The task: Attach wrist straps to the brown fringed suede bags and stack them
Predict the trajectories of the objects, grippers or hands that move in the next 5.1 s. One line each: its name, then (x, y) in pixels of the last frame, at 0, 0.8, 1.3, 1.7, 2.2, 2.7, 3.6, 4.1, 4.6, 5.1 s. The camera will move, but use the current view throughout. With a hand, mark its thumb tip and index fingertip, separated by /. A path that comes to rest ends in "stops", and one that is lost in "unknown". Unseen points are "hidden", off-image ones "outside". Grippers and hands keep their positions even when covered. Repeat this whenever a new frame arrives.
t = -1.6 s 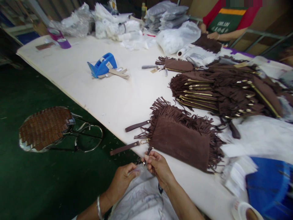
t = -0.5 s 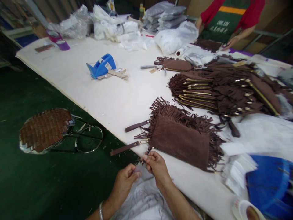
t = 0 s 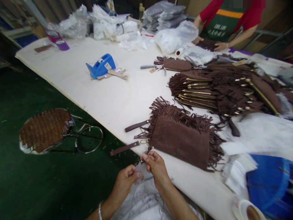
short clear plastic sleeve: (138, 172) (141, 169) (144, 166) (145, 164) (147, 161) (148, 162) (151, 159) (151, 159) (152, 158) (154, 157)
left hand: (142, 173)/(139, 176) (143, 167)/(142, 171) (146, 161)/(145, 166) (148, 155)/(148, 161) (149, 150)/(148, 155) (152, 148)/(151, 149) (150, 144)/(149, 147) (153, 147)/(151, 150) (152, 148)/(151, 150) (154, 146)/(154, 150)
right hand: (145, 154)/(146, 155) (144, 154)/(150, 159) (151, 160)/(150, 164) (151, 156)/(150, 164) (153, 154)/(152, 160) (155, 156)/(152, 158) (158, 151)/(156, 157) (158, 150)/(156, 156) (157, 151)/(154, 155) (158, 153)/(153, 153)

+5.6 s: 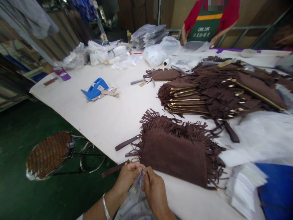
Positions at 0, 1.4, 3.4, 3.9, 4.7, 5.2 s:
piece of clear tape: hidden hidden outside outside (165, 195) (141, 171)
right hand: (145, 172)/(142, 176) (148, 171)/(143, 171) outside outside (172, 197)/(171, 195) (144, 171)/(142, 173)

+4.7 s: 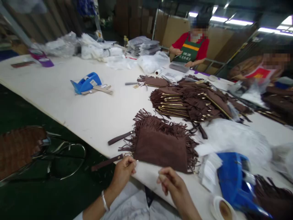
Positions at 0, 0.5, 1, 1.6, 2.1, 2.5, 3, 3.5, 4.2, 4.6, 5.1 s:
short clear plastic sleeve: (135, 165) (137, 164) (137, 165) (133, 169) (133, 171) (135, 170) (137, 169) (138, 165) (139, 175) (141, 173) (143, 173)
piece of clear tape: (159, 176) (137, 160) (136, 160) hidden hidden hidden hidden hidden hidden hidden hidden
left hand: (137, 162)/(136, 164) (136, 161)/(137, 163) (137, 161)/(137, 163) (138, 159)/(136, 162) (138, 156)/(137, 162) (137, 158)/(137, 163) (139, 158)/(138, 162) (138, 159)/(137, 165) (136, 162)/(137, 167) (137, 162)/(138, 168) (137, 164)/(139, 168)
right hand: (165, 176)/(164, 176) (140, 160)/(138, 162) (140, 160)/(137, 161) (141, 160)/(141, 159) (140, 161)/(138, 166) (141, 168)/(137, 166) (137, 172)/(137, 165) (140, 166)/(137, 166) (140, 164)/(138, 167) (142, 163)/(139, 167) (144, 164)/(141, 166)

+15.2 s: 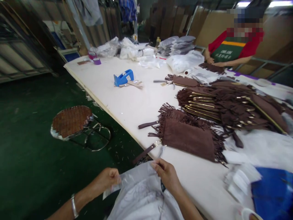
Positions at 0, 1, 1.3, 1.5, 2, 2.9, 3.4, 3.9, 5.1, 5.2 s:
long clear plastic sleeve: (130, 176) (126, 171) (124, 170) (123, 168) (124, 168) (128, 168) (106, 169) (136, 163) (142, 148) (143, 149)
brown wrist strap with gold clasp: (144, 153) (144, 153) (144, 153) (144, 152) (144, 153) (144, 153) (145, 154) (147, 152) (149, 146) (149, 146)
left hand: (122, 179)/(116, 183) (128, 170)/(126, 175) (125, 167)/(125, 173) (124, 164)/(125, 171) (126, 162)/(128, 171) (131, 161)/(131, 167) (129, 164)/(132, 161) (137, 163)/(138, 160) (144, 146)/(146, 146) (146, 147)/(147, 146)
right hand: (154, 164)/(153, 168) (141, 161)/(142, 164) (139, 154)/(142, 160) (142, 153)/(143, 159) (141, 153)/(143, 160) (142, 153)/(143, 161) (142, 153)/(143, 161) (143, 155)/(144, 161) (160, 140)/(161, 141) (161, 139)/(160, 141)

